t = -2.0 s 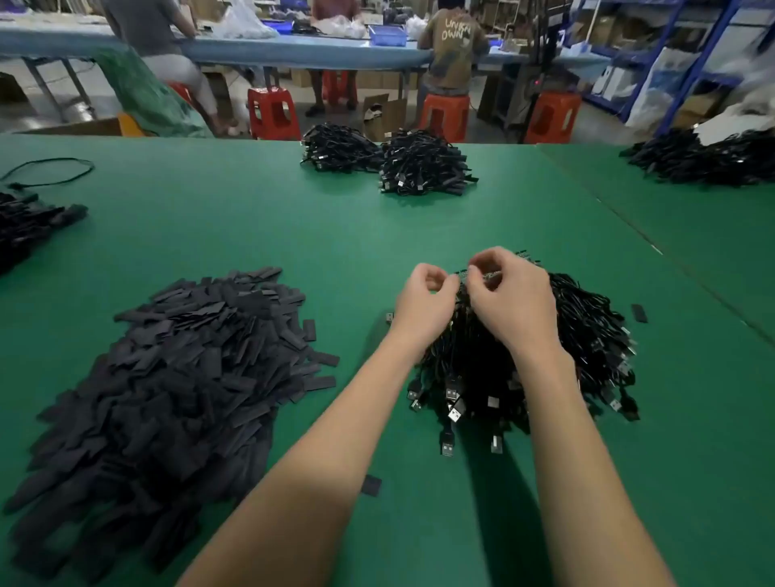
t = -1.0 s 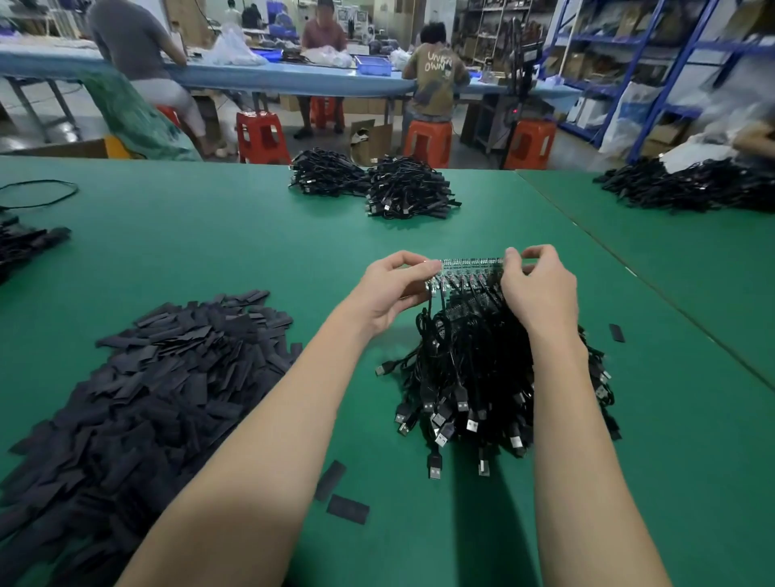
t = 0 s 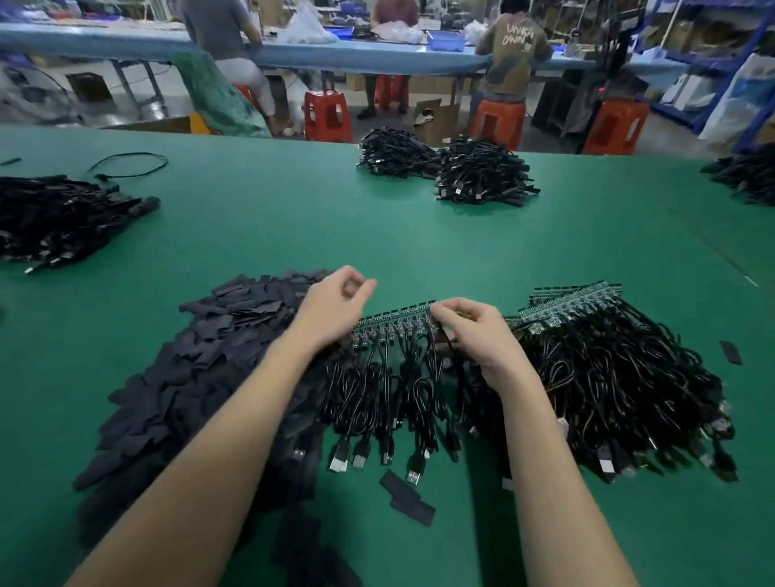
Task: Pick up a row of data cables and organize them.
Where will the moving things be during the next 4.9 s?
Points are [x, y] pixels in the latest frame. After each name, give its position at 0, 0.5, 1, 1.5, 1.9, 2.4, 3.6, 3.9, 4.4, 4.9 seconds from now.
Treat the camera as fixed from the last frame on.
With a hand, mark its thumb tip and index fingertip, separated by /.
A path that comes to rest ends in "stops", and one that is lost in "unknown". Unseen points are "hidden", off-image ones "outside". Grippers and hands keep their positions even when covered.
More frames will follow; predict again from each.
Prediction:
coiled black USB cable: hidden hidden [462, 378] [394, 329] [390, 345] [389, 342] [372, 340] [368, 340] [370, 340] [375, 341]
black protective sleeve: hidden hidden hidden hidden [348, 298] [354, 254] [432, 285] [431, 292] [421, 297] [428, 292]
left hand: [377, 282]/[369, 293] [425, 272]/[400, 316] [431, 274]/[428, 311] [388, 294]/[406, 293] [402, 311]/[407, 309] [394, 305]/[402, 306] [399, 297]/[401, 317] [399, 301]/[396, 322] [404, 301]/[402, 322] [408, 313]/[404, 313]
right hand: [431, 307]/[430, 314] [427, 312]/[429, 319] [443, 307]/[442, 307] [384, 274]/[388, 278] [356, 294]/[352, 294] [360, 259]/[361, 256] [426, 286]/[430, 276] [427, 294]/[429, 280] [416, 299]/[418, 289] [425, 291]/[426, 288]

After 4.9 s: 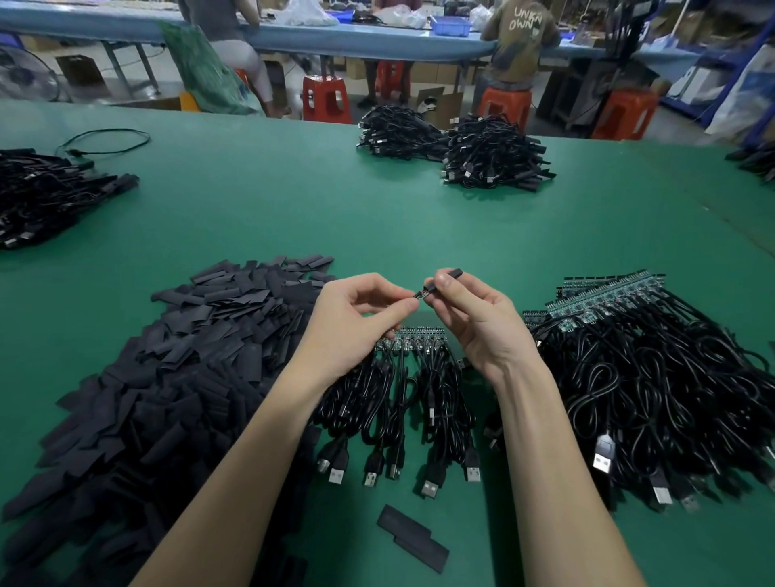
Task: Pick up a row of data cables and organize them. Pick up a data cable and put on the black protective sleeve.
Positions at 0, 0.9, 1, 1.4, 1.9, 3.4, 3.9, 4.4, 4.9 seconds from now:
coiled black USB cable: [378, 339] [377, 339] [376, 339] [376, 338] [386, 337] [424, 241] [418, 245] stops
black protective sleeve: [443, 280] [436, 280] [435, 280] [430, 281] [429, 275] [463, 244] stops
left hand: [417, 305]/[413, 305] [415, 301]/[412, 296] [416, 302]/[414, 294] [413, 301]/[410, 295] [418, 301]/[413, 295] [410, 239]/[420, 235] [436, 312]/[427, 321] [430, 295]/[422, 316] [425, 316]/[423, 310]
right hand: [439, 279]/[439, 275] [430, 274]/[424, 282] [428, 274]/[422, 284] [419, 281]/[416, 287] [426, 274]/[432, 254] [441, 304]/[443, 307] [447, 326]/[448, 330] [431, 313]/[439, 317] [430, 311]/[431, 314]

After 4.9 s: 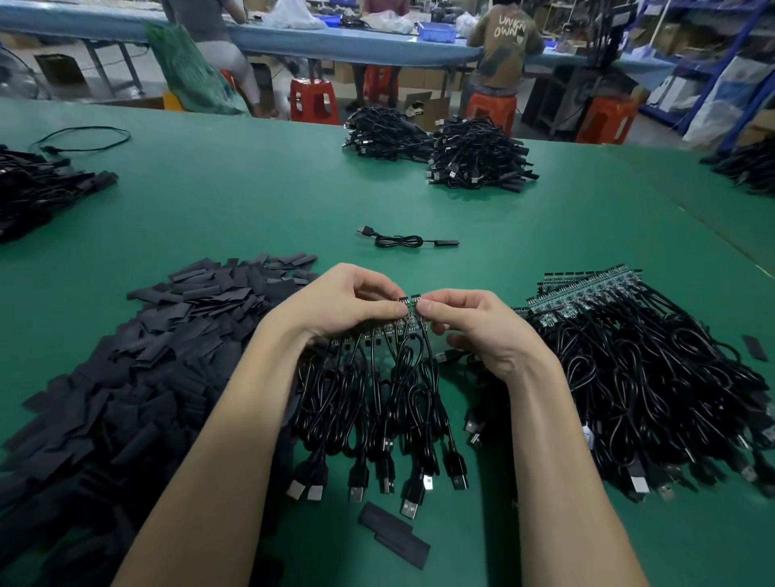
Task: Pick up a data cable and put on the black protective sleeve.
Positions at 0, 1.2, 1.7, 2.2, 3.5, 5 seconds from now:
row of black USB cables on a circuit board strip: [369, 387] [394, 407] [361, 399] stops
coiled black USB cable: hidden [443, 349] [429, 363] [423, 366] [418, 362] [385, 345]
black protective sleeve: hidden hidden hidden [345, 291] [452, 272] [432, 273]
left hand: [407, 311]/[406, 305] [433, 308]/[424, 298] [430, 321]/[431, 301] [414, 324]/[419, 307] [418, 308]/[423, 298] [407, 288]/[398, 282]
right hand: [412, 306]/[414, 309] [426, 272]/[428, 278] [346, 283]/[356, 276] [340, 275]/[344, 274] [439, 275]/[460, 271] [421, 279]/[424, 266]

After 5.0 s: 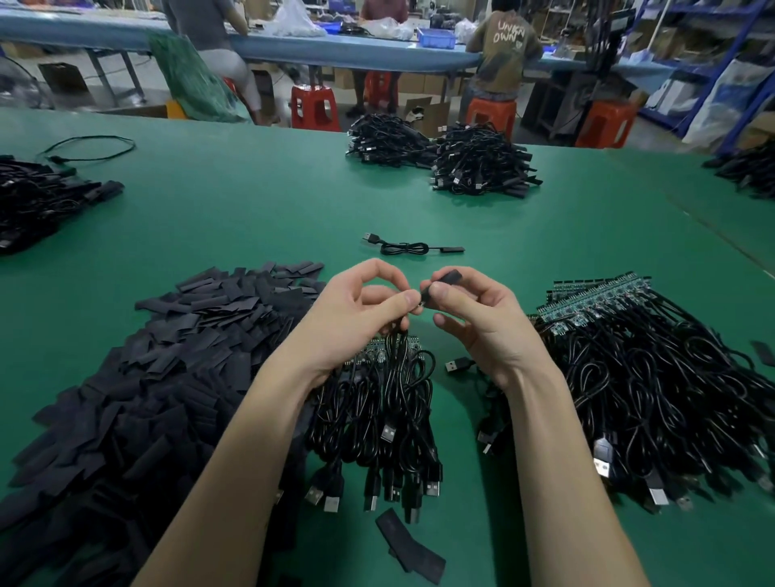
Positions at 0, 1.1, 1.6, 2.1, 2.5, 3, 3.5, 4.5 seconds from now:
coiled black USB cable: [397, 357] [398, 354] [400, 349] [412, 298] [415, 252] [400, 254] stops
black protective sleeve: [443, 284] [433, 287] [419, 278] [463, 275] [457, 263] [444, 257] stops
left hand: [418, 298]/[408, 293] [419, 306]/[411, 302] [410, 302]/[404, 294] [418, 312]/[405, 292] [409, 257]/[408, 249] [406, 284]/[402, 280] [400, 313]/[397, 324] [407, 326]/[409, 326]
right hand: [432, 290]/[435, 277] [420, 286]/[421, 287] [415, 276]/[418, 258] [469, 258]/[477, 252] [471, 269]/[481, 269] [438, 308]/[431, 318] [418, 328]/[424, 334] [411, 327]/[405, 327]

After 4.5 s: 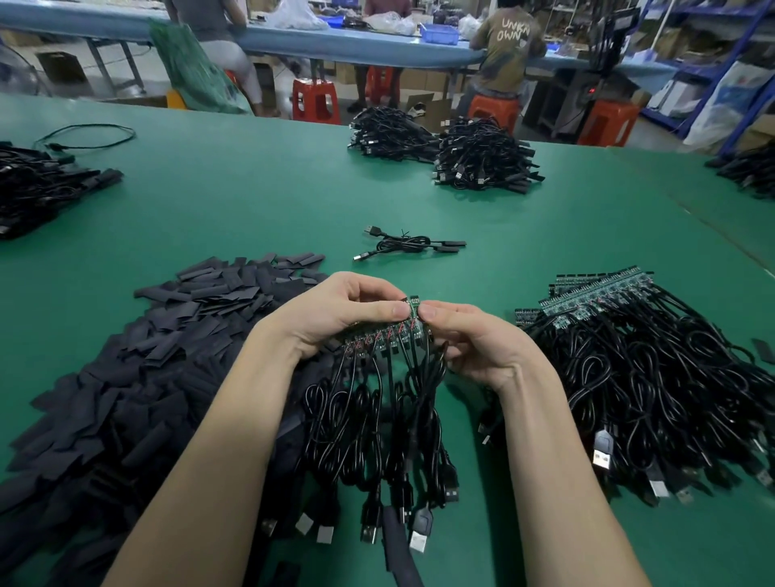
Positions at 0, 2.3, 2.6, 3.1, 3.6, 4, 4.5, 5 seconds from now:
row of black USB cables on a circuit board strip: [367, 399] [370, 429] stops
coiled black USB cable: [426, 393] [412, 363] [413, 342] [413, 339] [415, 348] [411, 355] [405, 348] [413, 338]
black protective sleeve: hidden hidden [457, 267] [468, 263] [475, 274] [481, 291] [456, 296] [460, 289]
left hand: [410, 316]/[412, 316] [434, 309]/[430, 306] [427, 304]/[422, 298] [428, 306]/[428, 298] [435, 321]/[431, 305] [440, 333]/[433, 314] [428, 324]/[414, 309] [431, 319]/[434, 307]
right hand: [414, 316]/[407, 317] [334, 253]/[337, 254] [442, 266]/[459, 270] [463, 267]/[461, 253] [470, 278]/[465, 268] [479, 296]/[474, 285] [454, 304]/[450, 291] [457, 287]/[453, 289]

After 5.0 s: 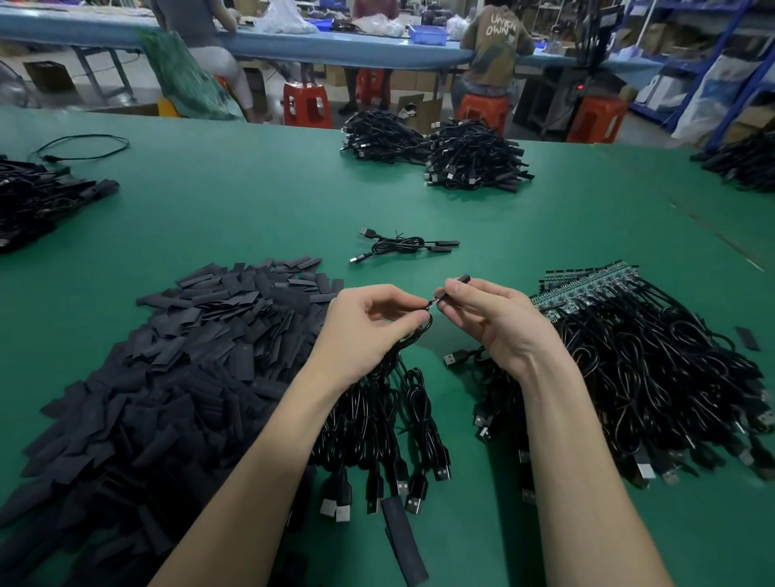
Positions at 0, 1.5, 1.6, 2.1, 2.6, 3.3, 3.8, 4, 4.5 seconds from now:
coiled black USB cable: [409, 336] [409, 334] [408, 334] [408, 336] [406, 335] [401, 338] [427, 302] [418, 290] [409, 254]
black protective sleeve: [453, 288] [449, 283] [448, 283] [443, 285] [438, 287] [425, 291] [465, 272] [464, 271] [439, 254]
left hand: [427, 318]/[429, 306] [428, 319]/[422, 306] [429, 319]/[422, 308] [427, 318]/[421, 309] [428, 314]/[421, 305] [423, 312]/[413, 309] [431, 323]/[418, 301] [415, 300]/[413, 290] [407, 257]/[394, 231]
right hand: [450, 286]/[446, 288] [448, 282]/[437, 269] [448, 281]/[439, 272] [441, 282]/[432, 281] [436, 282]/[436, 262] [418, 290]/[419, 276] [467, 261]/[475, 251] [472, 258]/[488, 248] [449, 280]/[450, 278]

